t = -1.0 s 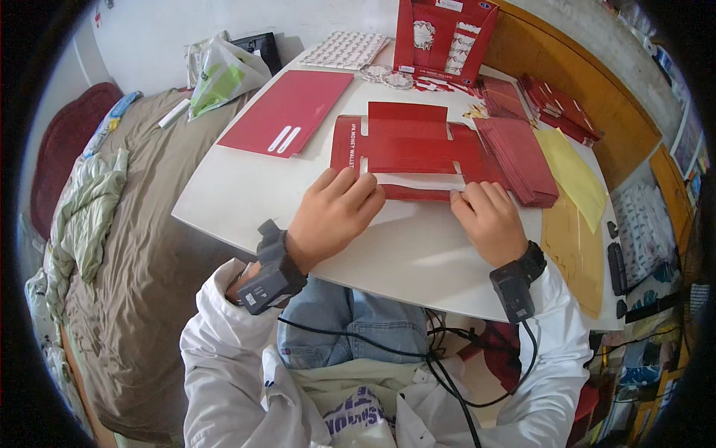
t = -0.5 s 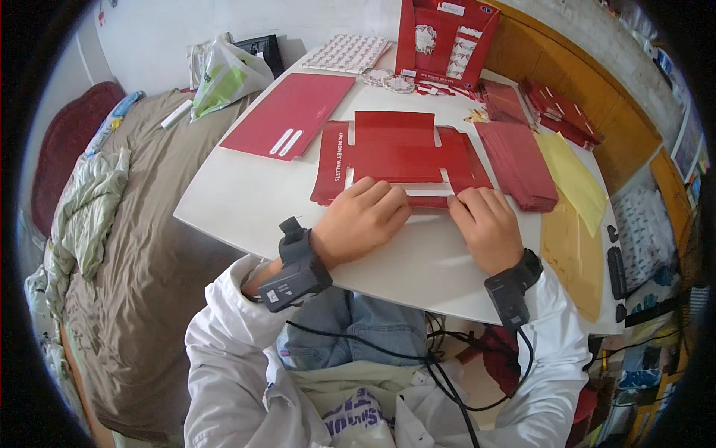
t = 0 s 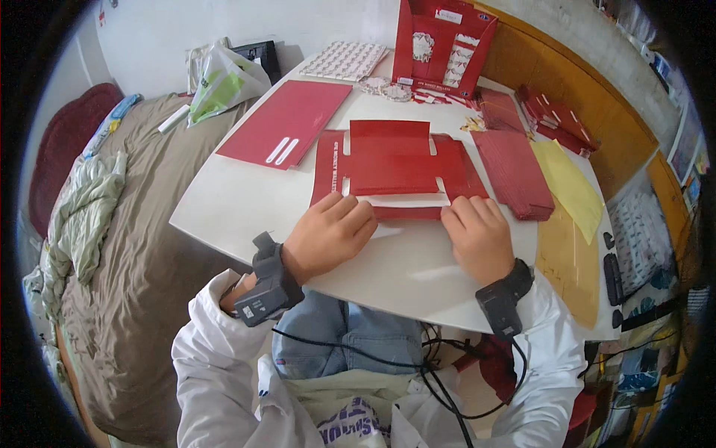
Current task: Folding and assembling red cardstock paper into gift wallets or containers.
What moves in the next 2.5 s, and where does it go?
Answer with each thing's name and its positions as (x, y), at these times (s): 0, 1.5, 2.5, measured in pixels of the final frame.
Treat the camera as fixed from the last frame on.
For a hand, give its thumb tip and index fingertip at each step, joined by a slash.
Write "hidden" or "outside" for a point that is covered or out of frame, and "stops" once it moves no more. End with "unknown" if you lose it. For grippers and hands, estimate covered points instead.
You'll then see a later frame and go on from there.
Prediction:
left hand: (359, 231)/(365, 220) (366, 230)/(370, 216) (391, 266)/(374, 239)

